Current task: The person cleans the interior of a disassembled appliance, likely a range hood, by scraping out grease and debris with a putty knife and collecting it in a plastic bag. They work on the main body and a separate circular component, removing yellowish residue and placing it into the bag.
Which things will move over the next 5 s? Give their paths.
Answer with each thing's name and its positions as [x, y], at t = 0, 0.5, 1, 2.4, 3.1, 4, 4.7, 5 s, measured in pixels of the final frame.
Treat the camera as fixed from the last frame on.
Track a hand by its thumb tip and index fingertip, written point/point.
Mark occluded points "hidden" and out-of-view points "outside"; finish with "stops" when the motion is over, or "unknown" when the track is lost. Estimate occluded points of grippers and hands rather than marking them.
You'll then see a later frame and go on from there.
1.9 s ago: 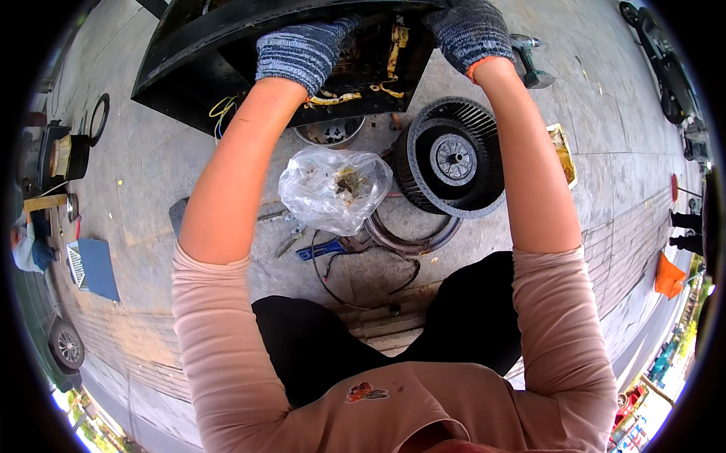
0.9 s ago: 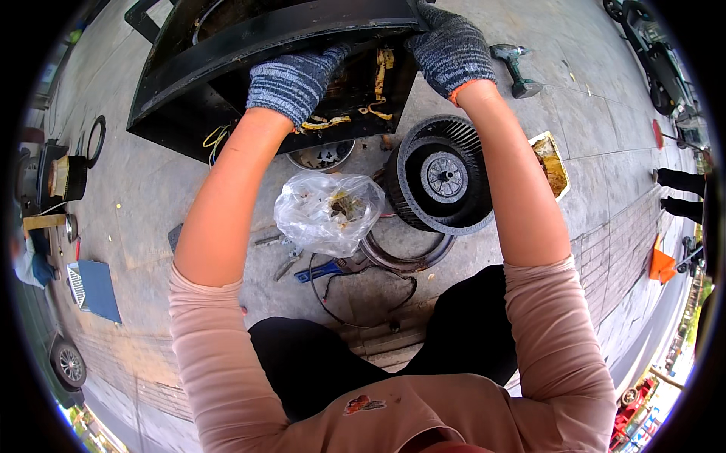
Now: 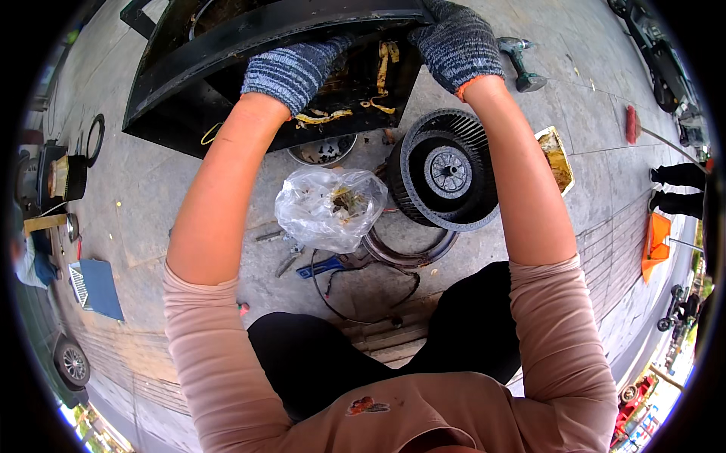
putty knife with wooden handle: hidden [358, 94] hidden [335, 148] [353, 52] [308, 102] hidden hidden
yellowish strips of greasy residue: [370, 103] [370, 103] [370, 103] [370, 103] [366, 107] [334, 123] stops
left hand: [331, 51]/[341, 29] [333, 109]/[337, 91] [324, 54]/[336, 34] [307, 149]/[318, 135] [346, 66]/[354, 47] [294, 121]/[291, 97] [347, 37]/[339, 20] [372, 5]/outside
right hand: [420, 14]/[416, 8] [419, 17]/[412, 8] [419, 13]/[412, 5] [411, 15]/[406, 8] [416, 18]/[421, 13] [420, 18]/[420, 7] [413, 24]/outside [415, 27]/outside

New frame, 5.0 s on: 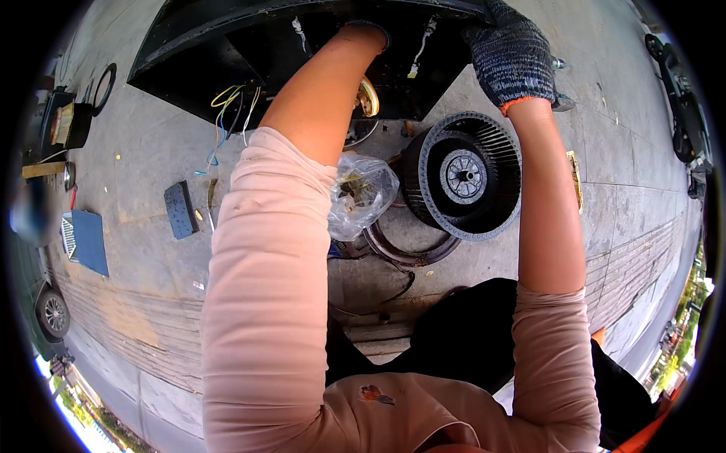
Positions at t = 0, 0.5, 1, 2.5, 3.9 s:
putty knife with wooden handle: hidden hidden [315, 106] [334, 203] [283, 104]
clear plastic bag: [361, 194] [361, 194] [361, 194] [342, 194] [343, 192]
yellowish strips of greasy residue: [368, 99] [357, 104] [339, 112] [356, 200] [355, 186]
left hand: outside [350, 55]/[357, 46] [288, 106]/[308, 89] [306, 210]/[324, 198] [275, 107]/[273, 109]
right hand: [476, 24]/outside [478, 16]/outside outside [380, 200]/[381, 178] [506, 24]/outside

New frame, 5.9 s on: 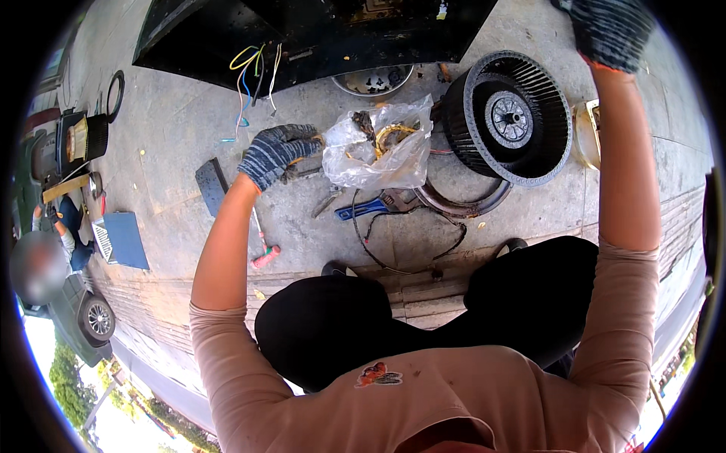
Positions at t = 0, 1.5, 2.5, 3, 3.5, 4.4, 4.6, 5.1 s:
putty knife with wooden handle: [335, 134] [315, 76] [364, 53] [339, 56] [408, 47] [393, 45] [334, 130] [351, 179]
clear plastic bag: [379, 145] [372, 156] [382, 150] [383, 151] [386, 152] [379, 157] [374, 161] [373, 147]
yellowish strips of greasy residue: [391, 136] [375, 144] [391, 139] [391, 140] [393, 141] [385, 147] [378, 150] [370, 143]
left hand: [308, 149]/[307, 139] [294, 83]/[296, 79] [338, 58]/[343, 53] [314, 56]/[318, 56] [388, 43]/[383, 42] [358, 56]/[359, 47] [307, 138]/[307, 127] [348, 188]/[352, 177]

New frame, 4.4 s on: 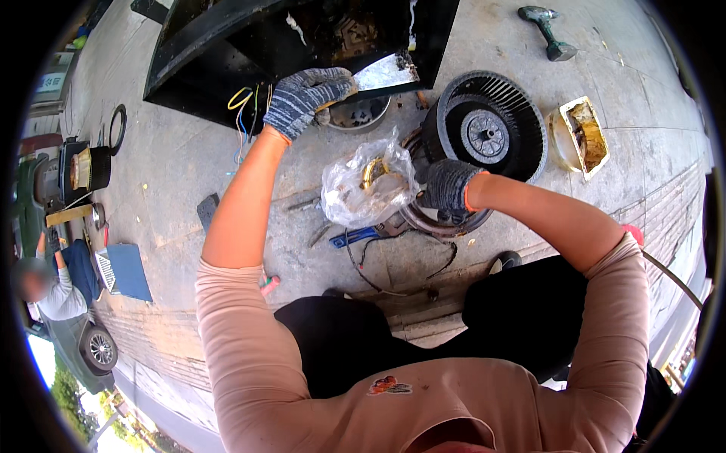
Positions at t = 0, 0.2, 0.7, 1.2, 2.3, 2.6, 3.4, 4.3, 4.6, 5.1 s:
putty knife with wooden handle: [374, 77] [327, 159] [345, 205] [303, 107] hidden hidden hidden [333, 210] [317, 208] [294, 206]
clear plastic bag: [369, 182] [364, 186] [363, 173] [355, 173] [354, 168] [361, 166] [361, 166] [345, 178] [338, 177] [329, 184]
yellowish strips of greasy residue: [374, 172] [368, 175] [360, 170] [357, 162] [357, 157] [363, 154] hidden [345, 173] [339, 168] [333, 174]
left hand: [344, 90]/[345, 81] [303, 167]/[303, 157] [343, 212]/[347, 203] [285, 139]/[273, 117] [322, 49]/[321, 44] [337, 28]/[330, 17] [328, 53]/[326, 41] [330, 216]/[329, 203] [303, 229]/[300, 214] [303, 258]/[292, 232]
right hand: [431, 210]/[432, 194] [434, 250]/[429, 238] [374, 188]/[385, 182] [354, 181]/[371, 172] [347, 179]/[361, 174] [348, 181]/[362, 176] [352, 180]/[363, 176] [358, 184]/[367, 171] [347, 179]/[357, 168] [348, 195]/[354, 185]

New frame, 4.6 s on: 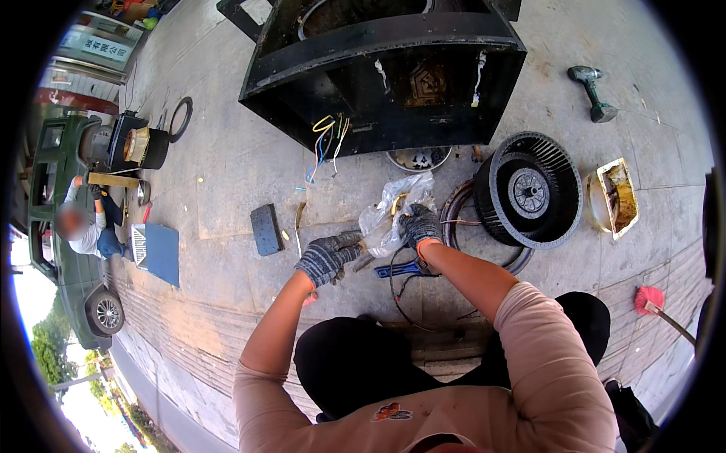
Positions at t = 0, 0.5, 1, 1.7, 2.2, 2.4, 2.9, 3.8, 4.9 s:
putty knife with wooden handle: [374, 236] [363, 227] [404, 253] [198, 342] [111, 300] [93, 174] outside outside outside
clear plastic bag: [396, 212] [386, 224] [402, 244] [492, 202] [572, 106] [586, 108] outside [152, 176] [173, 182]
yellowish strips of greasy residue: [398, 204] [390, 215] [406, 213] [488, 200] [572, 97] [593, 99] outside [162, 173] [185, 178]
left hand: [359, 251]/[357, 238] [365, 271]/[357, 248] [396, 309]/[383, 280] [194, 377]/[202, 363] [107, 325]/[114, 316] [79, 212]/[88, 200] outside outside outside
right hand: [401, 217]/[411, 208] [398, 231]/[405, 223] [414, 267]/[415, 256] [562, 269]/[572, 238] [696, 174]/[682, 161] [687, 165]/[672, 158] unknown

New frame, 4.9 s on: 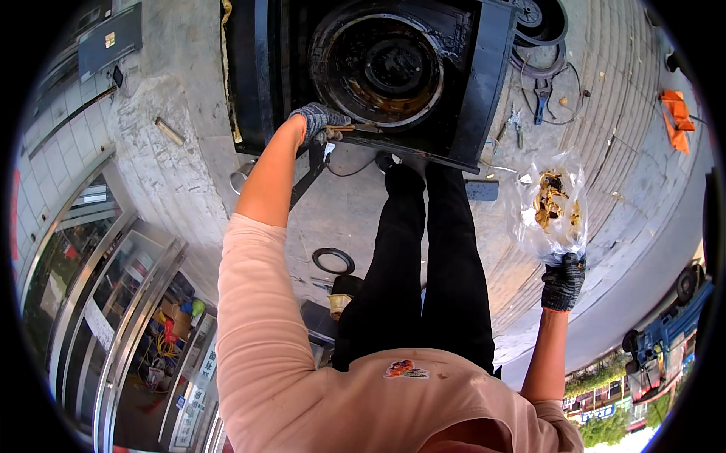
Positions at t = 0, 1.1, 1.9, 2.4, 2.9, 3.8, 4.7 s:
putty knife with wooden handle: [354, 129] [342, 129] [326, 112] [366, 114] [376, 120] [404, 125] hidden
clear plastic bag: [549, 206] [542, 205] [545, 199] [534, 199] [536, 198] [539, 203] [538, 205]
yellowish strips of greasy residue: [549, 199] [543, 197] [546, 191] [534, 192] [538, 190] [540, 197] [538, 198]
left hand: [347, 119]/[346, 123] [337, 134]/[332, 129] [309, 108]/[312, 106] [344, 103]/[352, 96] [356, 119]/[357, 116] [382, 124]/[390, 121] [426, 120]/[430, 121]
right hand: [570, 251]/[575, 241] [561, 251]/[566, 240] [561, 247]/[567, 237] [554, 248]/[559, 239] [554, 252]/[560, 243] [553, 255]/[557, 247] [549, 257]/[551, 248]

